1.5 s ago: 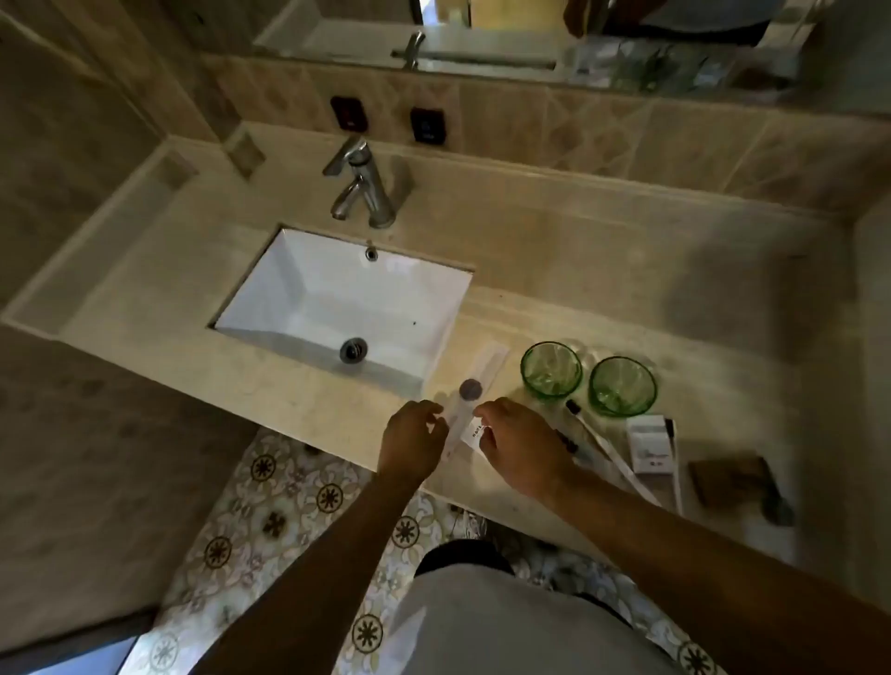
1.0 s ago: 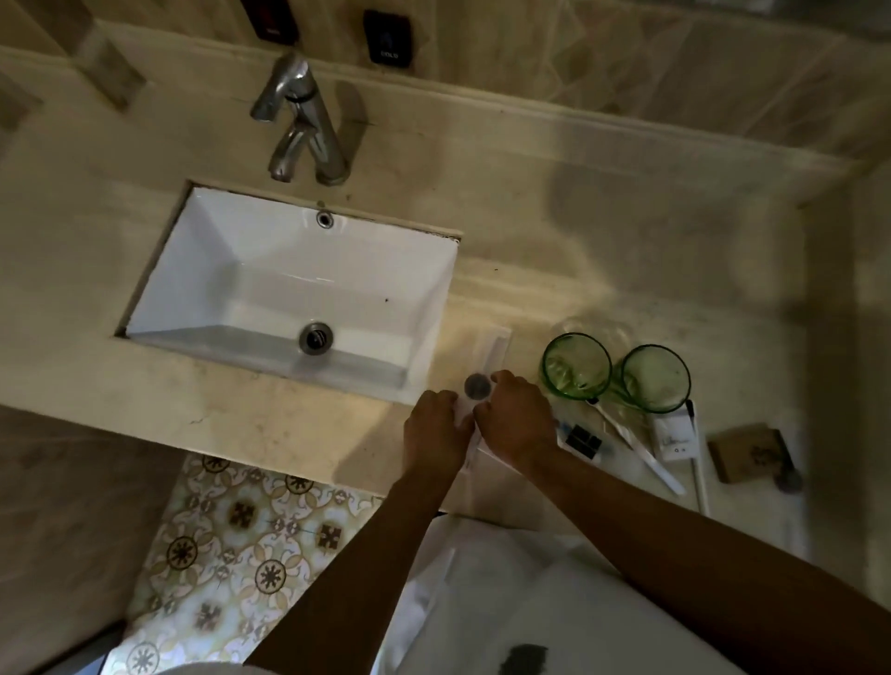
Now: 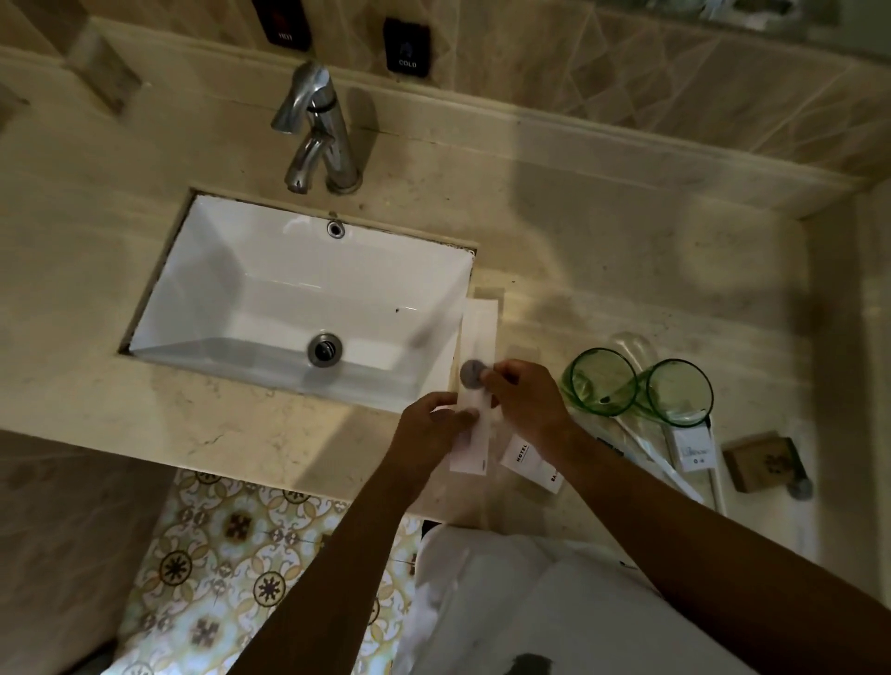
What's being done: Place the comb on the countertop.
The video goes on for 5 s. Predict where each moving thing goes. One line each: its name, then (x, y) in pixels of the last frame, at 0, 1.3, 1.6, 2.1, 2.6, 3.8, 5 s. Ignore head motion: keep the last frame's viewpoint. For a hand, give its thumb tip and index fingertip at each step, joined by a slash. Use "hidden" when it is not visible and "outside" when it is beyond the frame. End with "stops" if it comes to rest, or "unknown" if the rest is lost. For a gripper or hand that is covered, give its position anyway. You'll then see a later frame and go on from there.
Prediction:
comb in translucent sleeve with round sticker: (475, 381) (780, 266) (782, 274) (780, 267) (776, 271) (800, 268) (796, 271)
left hand: (473, 411)/(472, 413) (742, 326)/(740, 329) (781, 267)/(774, 276) (780, 263)/(769, 267) (758, 266)/(768, 254) (784, 284)/(793, 268) (675, 478)/(675, 473)
right hand: (488, 369)/(486, 390) (788, 300)/(787, 288) (798, 302)/(788, 295) (758, 307)/(783, 297) (729, 321)/(758, 304) (753, 329)/(770, 316) (725, 509)/(724, 498)

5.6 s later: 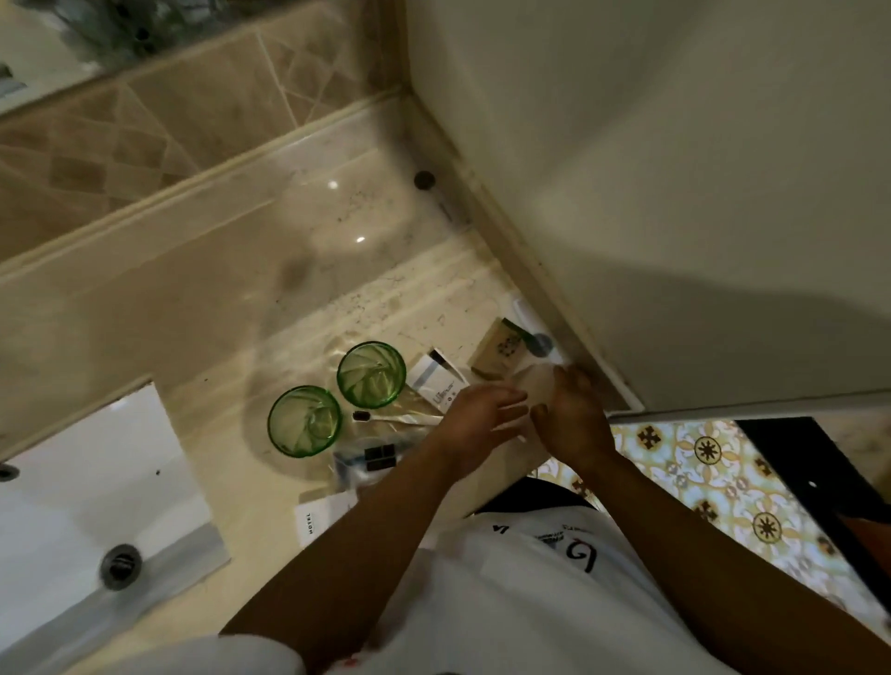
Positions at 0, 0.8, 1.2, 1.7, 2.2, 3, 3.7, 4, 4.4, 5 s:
comb in translucent sleeve with round sticker: (543, 348) (549, 367) (549, 353) (437, 244) (401, 223) (395, 206) (393, 205) (394, 202) stops
left hand: (518, 401)/(524, 393) (547, 402)/(555, 396) (536, 361)/(550, 372) (436, 245)/(442, 253) (402, 224)/(409, 239) (393, 189)/(395, 221) (375, 218)/(378, 199) (379, 213)/(380, 192) stops
right hand: (544, 412)/(557, 378) (560, 391)/(560, 407) (545, 352)/(547, 369) (461, 266)/(457, 277) (421, 251)/(425, 273) (419, 238)/(423, 257) (400, 250)/(403, 228) stops

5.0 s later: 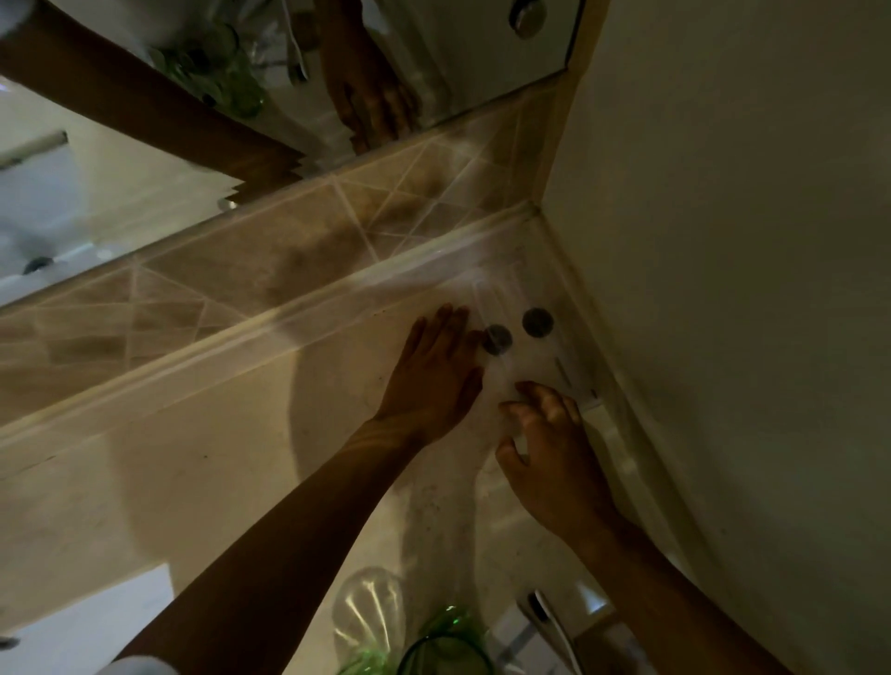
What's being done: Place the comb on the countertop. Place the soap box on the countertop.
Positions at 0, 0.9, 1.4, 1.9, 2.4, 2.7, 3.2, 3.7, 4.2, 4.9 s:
small white hotel soap box: outside outside outside outside outside outside outside (404, 546) (422, 369) (428, 320)
left hand: (477, 370)/(474, 326) outside/(272, 671) outside outside outside outside outside (384, 594)/(371, 551) (395, 394)/(409, 384) (400, 339)/(413, 328)
right hand: (504, 436)/(504, 403) (496, 646)/(485, 653) outside outside outside outside outside (438, 575)/(438, 545) (445, 381)/(444, 362) (447, 336)/(448, 313)

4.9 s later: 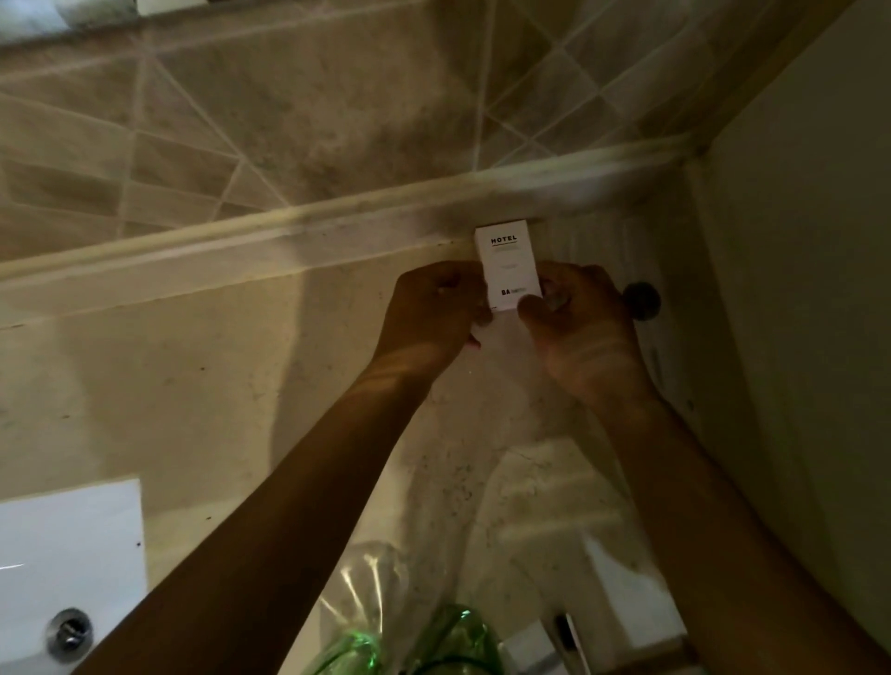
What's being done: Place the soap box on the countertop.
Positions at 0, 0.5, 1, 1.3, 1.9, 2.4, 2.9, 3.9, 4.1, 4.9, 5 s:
small white hotel soap box: (533, 653) (533, 653) (533, 653) (533, 653) outside outside outside (442, 346) (447, 322) (461, 304) (463, 293)
left hand: (471, 282)/(487, 272) (444, 327)/(463, 318) outside outside outside outside outside (427, 376)/(410, 351) (439, 353)/(420, 329) (447, 349)/(451, 302) (451, 340)/(455, 294)
right hand: (528, 292)/(533, 264) (553, 360)/(553, 323) (596, 665)/(579, 638) outside/(580, 666) outside outside outside (467, 378)/(472, 329) (469, 363)/(477, 315) (505, 304)/(503, 269) (506, 303)/(501, 270)

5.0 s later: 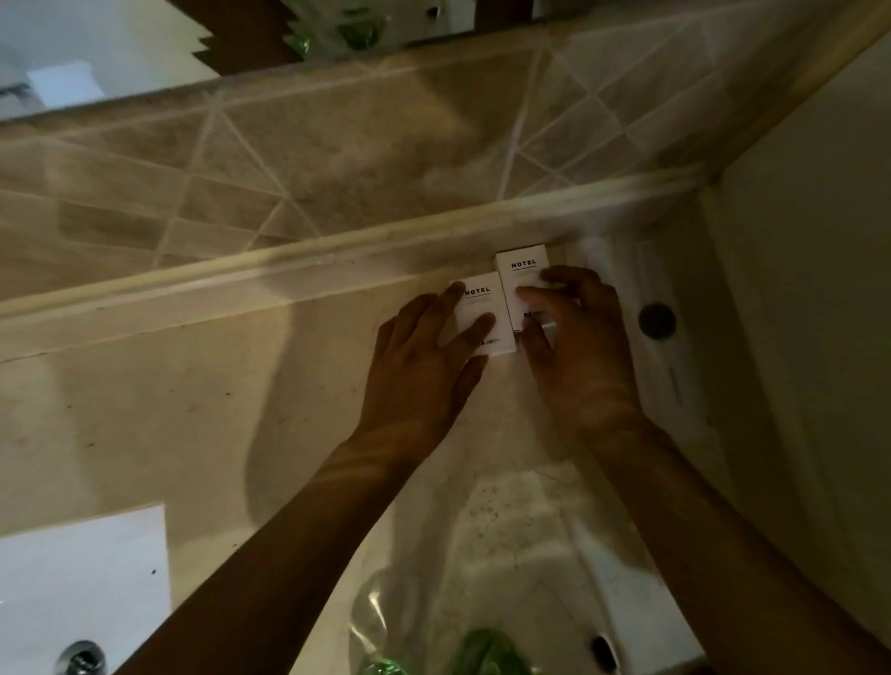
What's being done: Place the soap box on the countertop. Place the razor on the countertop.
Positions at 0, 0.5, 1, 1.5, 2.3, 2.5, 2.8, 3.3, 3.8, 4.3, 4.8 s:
small white hotel soap box: (483, 315) (478, 298) stops
razor in translucent packet with black label: outside outside outside outside outside outside outside outside outside outside (386, 480)
left hand: (473, 362)/(476, 316) (472, 343)/(470, 298) (454, 361)/(444, 300) (299, 602)/(308, 590) outside outside outside outside outside outside (367, 448)/(363, 430)
right hand: (528, 325)/(522, 292) (526, 324)/(521, 293) (541, 358)/(557, 302) (554, 610)/(550, 570) outside outside outside outside outside outside (416, 506)/(423, 463)

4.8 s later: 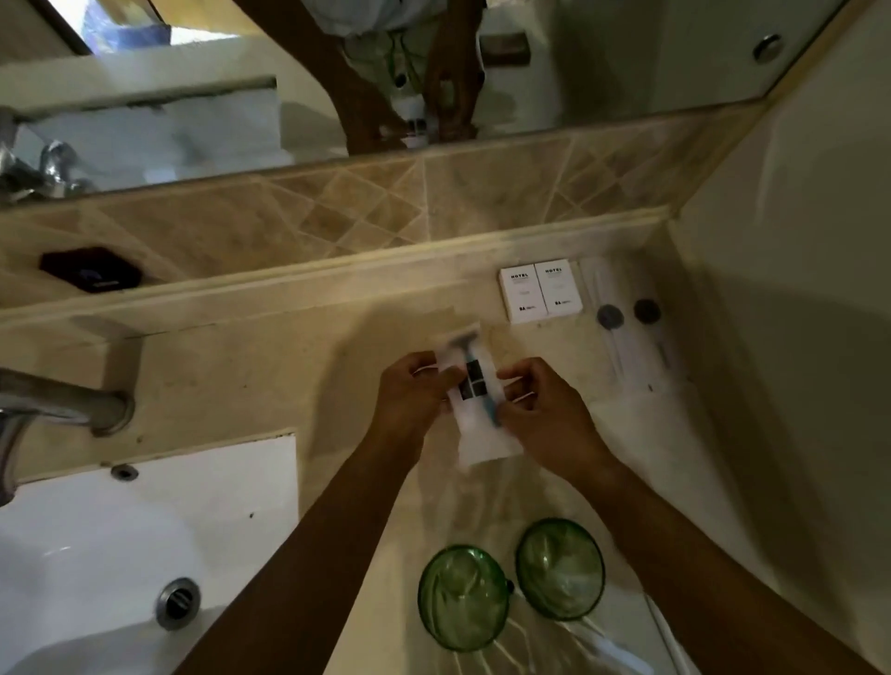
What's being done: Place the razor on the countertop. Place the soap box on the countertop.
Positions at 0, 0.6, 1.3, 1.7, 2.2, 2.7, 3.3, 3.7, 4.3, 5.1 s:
razor in translucent packet with black label: (475, 388) (469, 356) (472, 336) (473, 325) (468, 317) stops
brown soap box with green edge: (698, 598) (698, 598) (698, 598) (698, 598) (698, 598) (698, 598) (719, 594) (724, 595) (670, 485) (556, 298)
left hand: (460, 370)/(455, 362) (447, 348)/(432, 327) (462, 361)/(457, 337) (461, 353)/(458, 322) (489, 387)/(498, 371) (676, 486)/(682, 472) (704, 593)/(693, 557) (728, 592)/(707, 563) (682, 454)/(678, 437) (542, 307)/(526, 292)
right hand: (496, 404)/(500, 377) (483, 376)/(484, 355) (475, 360)/(476, 335) (476, 351)/(478, 320) (526, 382)/(524, 350) (733, 547)/(728, 513) (718, 628)/(737, 607) (731, 619)/(734, 595) (694, 491)/(697, 487) (588, 305)/(591, 298)

